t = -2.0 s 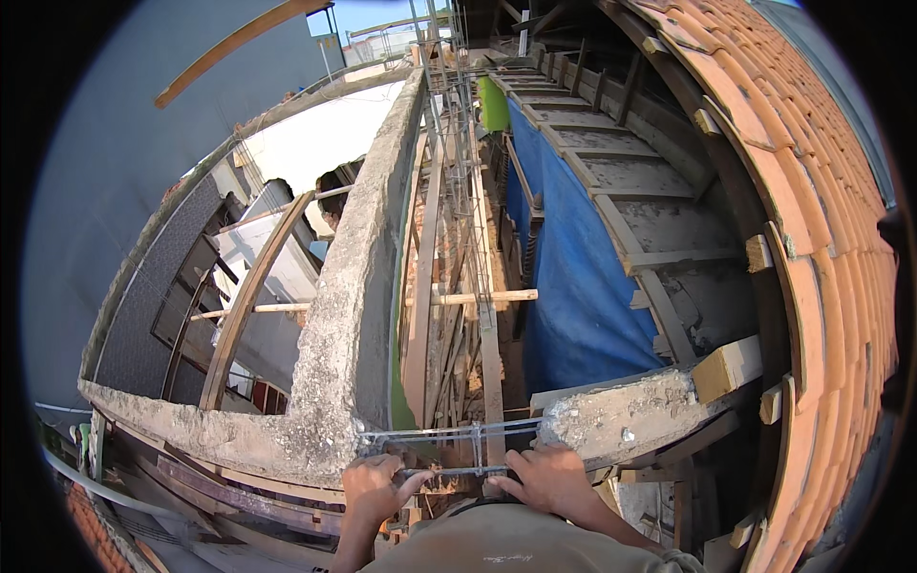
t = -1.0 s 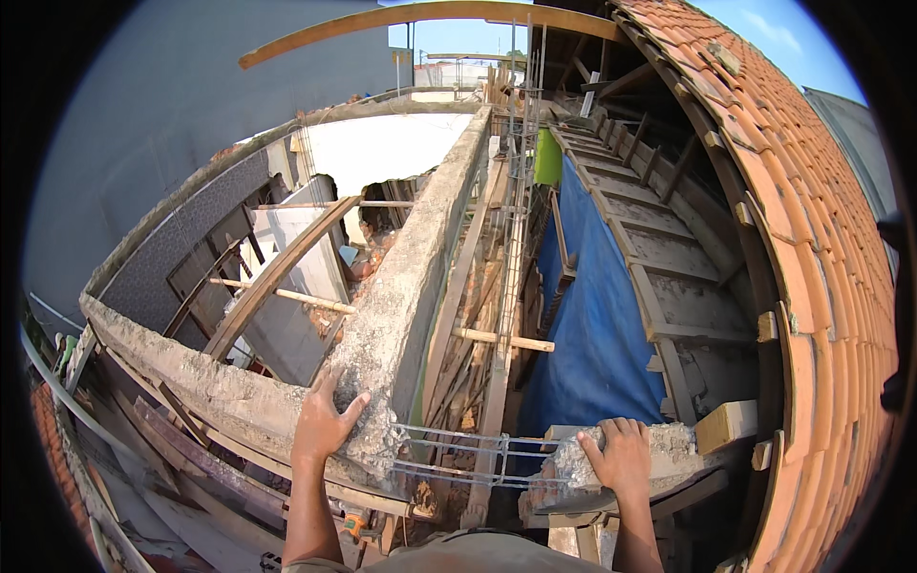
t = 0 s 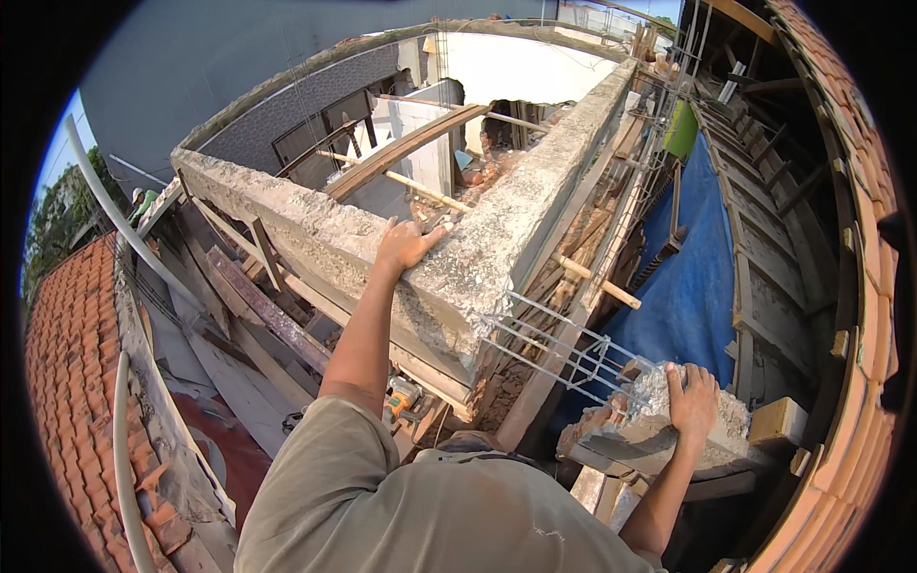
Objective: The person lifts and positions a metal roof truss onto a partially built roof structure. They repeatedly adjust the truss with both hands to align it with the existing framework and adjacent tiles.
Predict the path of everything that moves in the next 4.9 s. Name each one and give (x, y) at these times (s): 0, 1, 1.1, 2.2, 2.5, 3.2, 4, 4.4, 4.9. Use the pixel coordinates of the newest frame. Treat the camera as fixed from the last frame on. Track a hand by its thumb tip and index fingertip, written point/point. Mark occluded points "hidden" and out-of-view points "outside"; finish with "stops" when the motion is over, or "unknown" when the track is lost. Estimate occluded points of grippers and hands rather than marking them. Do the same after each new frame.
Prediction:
left hand: (445, 233)/(426, 233) (469, 246)/(442, 242) (470, 256)/(450, 238) (473, 250)/(439, 256) (472, 250)/(436, 257) (474, 248)/(439, 252) (477, 249)/(447, 253) (475, 251)/(441, 252) (469, 253)/(427, 252)
right hand: (670, 369)/(687, 371) (679, 368)/(693, 370) (679, 372)/(695, 373) (688, 366)/(699, 381) (687, 364)/(698, 380) (685, 362)/(699, 377) (607, 330)/(613, 354) (605, 335)/(608, 348) (597, 333)/(599, 342)

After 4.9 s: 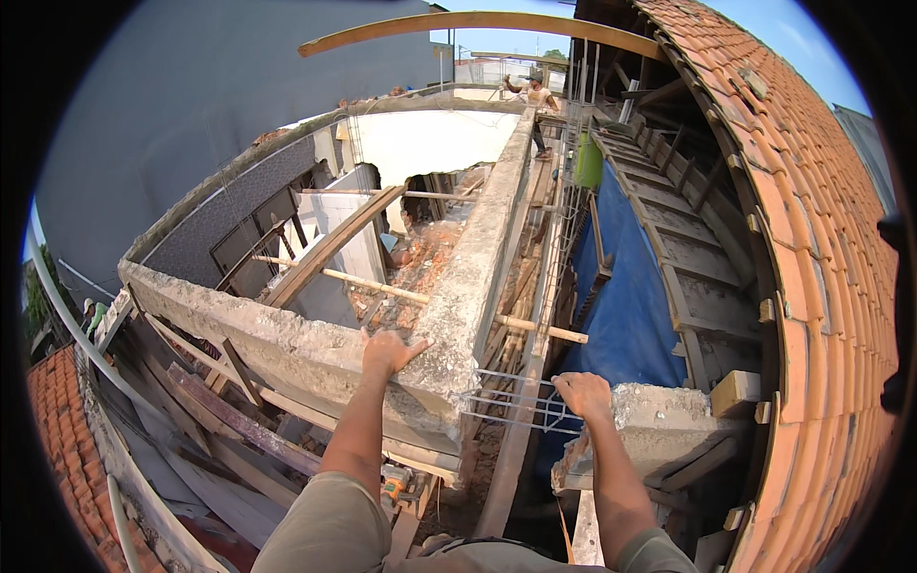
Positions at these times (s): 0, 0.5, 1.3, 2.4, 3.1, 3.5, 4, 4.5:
left hand: (431, 341)/(393, 347) (427, 340)/(389, 347) (412, 336)/(382, 334) (430, 333)/(406, 340) (434, 331)/(413, 332) (435, 329)/(411, 330) (434, 333)/(409, 338) (427, 330)/(404, 335)
right hand: (555, 378)/(559, 384) (560, 389)/(580, 397) (552, 386)/(568, 390) (569, 385)/(588, 394) stops

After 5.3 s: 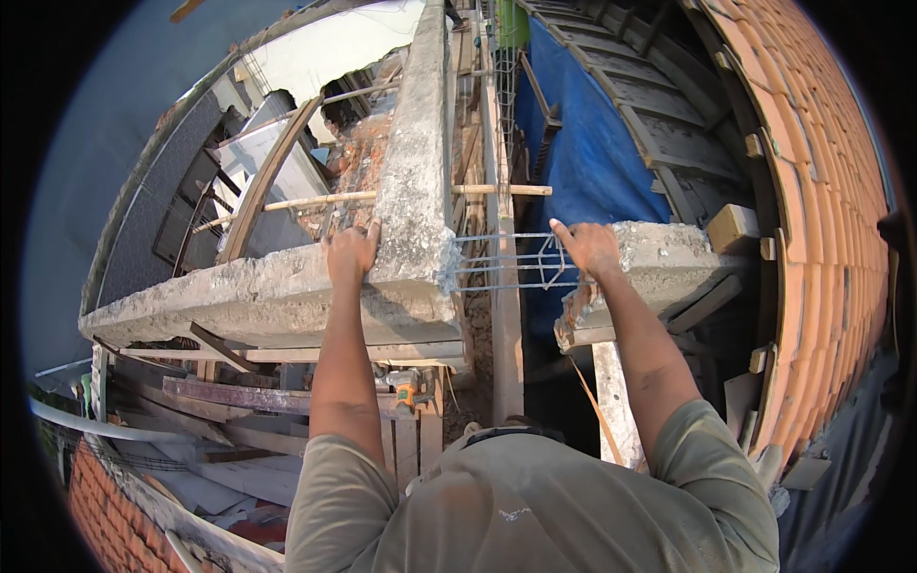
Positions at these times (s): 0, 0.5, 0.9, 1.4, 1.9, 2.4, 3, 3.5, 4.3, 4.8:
right hand: (551, 223)/(570, 241) (544, 235)/(567, 249) (542, 233)/(563, 248) (538, 234)/(560, 245) (535, 234)/(559, 248) (541, 227)/(560, 246) (543, 233)/(566, 246) (544, 233)/(567, 247) stops

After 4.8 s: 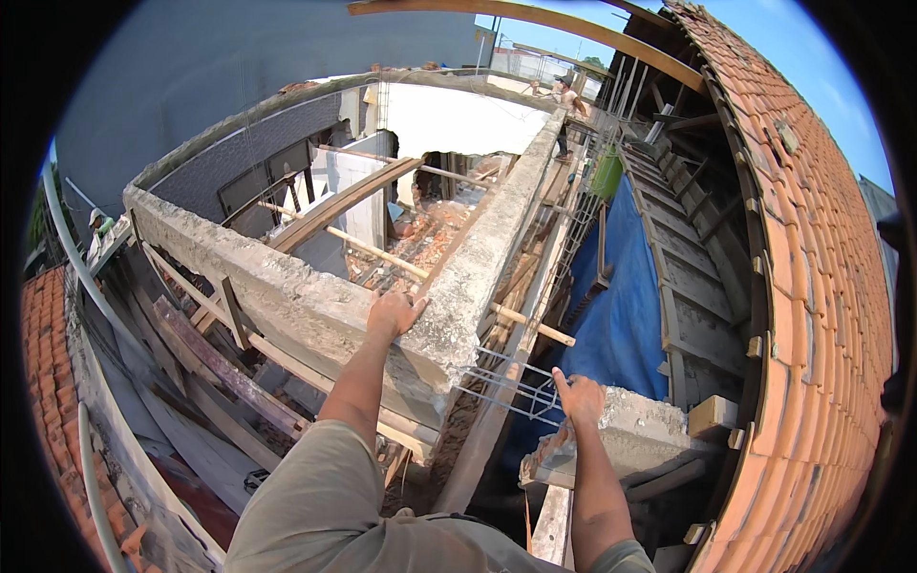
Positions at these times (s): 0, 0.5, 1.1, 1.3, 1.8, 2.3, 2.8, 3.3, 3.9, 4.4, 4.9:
left hand: (426, 299)/(404, 306) (434, 302)/(412, 308) (436, 302)/(412, 305) (436, 301)/(410, 307) (431, 304)/(407, 308) (431, 303)/(409, 307) (432, 302)/(408, 308) (433, 303)/(409, 307) (440, 301)/(422, 302) stops
right hand: (555, 370)/(570, 382) (562, 371)/(577, 384) (562, 371)/(577, 384) (561, 371)/(577, 383) (561, 368)/(571, 390) (558, 369)/(574, 383) (559, 368)/(574, 382) (559, 368)/(573, 383) (564, 369)/(586, 374) (568, 365)/(583, 380) (581, 359)/(593, 370)

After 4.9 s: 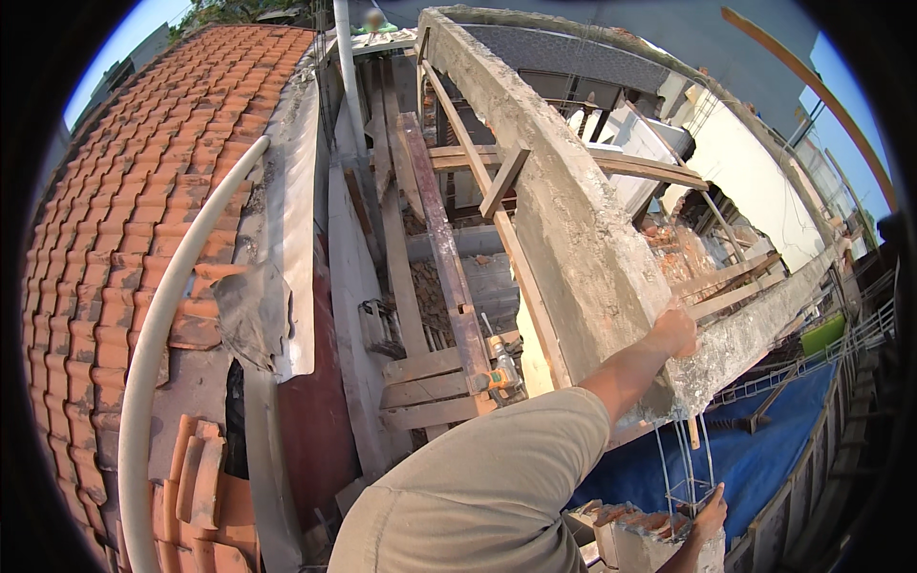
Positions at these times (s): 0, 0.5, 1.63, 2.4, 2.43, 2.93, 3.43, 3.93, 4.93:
left hand: (698, 345)/(683, 333) (699, 351)/(682, 333) (690, 352)/(662, 317) (680, 324)/(660, 303) (680, 323)/(659, 303) (680, 317)/(657, 302) stops
right hand: (723, 484)/(715, 497) (719, 481)/(709, 497) (707, 478)/(699, 494) (704, 474)/(696, 483) (704, 473)/(696, 483) (706, 472)/(696, 484) (706, 473)/(697, 483) (706, 473)/(696, 485) (708, 478)/(698, 491)

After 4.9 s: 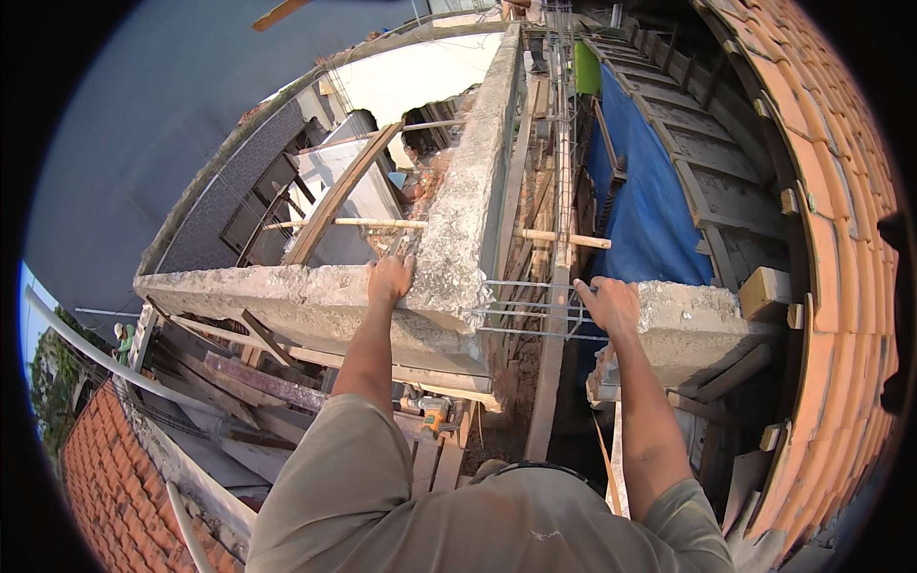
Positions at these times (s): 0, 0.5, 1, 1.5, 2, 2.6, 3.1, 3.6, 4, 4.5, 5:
left hand: (410, 256)/(397, 268) (411, 254)/(399, 270) (413, 265)/(404, 272) (404, 267)/(400, 271) (397, 267)/(393, 269) (413, 257)/(401, 265) (417, 257)/(399, 270) (421, 257)/(403, 269) (427, 258)/(407, 269) (422, 257)/(410, 259) (436, 467)/(426, 466)
right hand: (577, 284)/(593, 295) (580, 285)/(594, 294) (579, 285)/(595, 291) (574, 287)/(590, 296) (572, 285)/(587, 297) (573, 286)/(588, 293) (570, 288)/(591, 298) (574, 281)/(594, 297) (575, 284)/(595, 291) (583, 278)/(603, 286) (590, 269)/(610, 281)

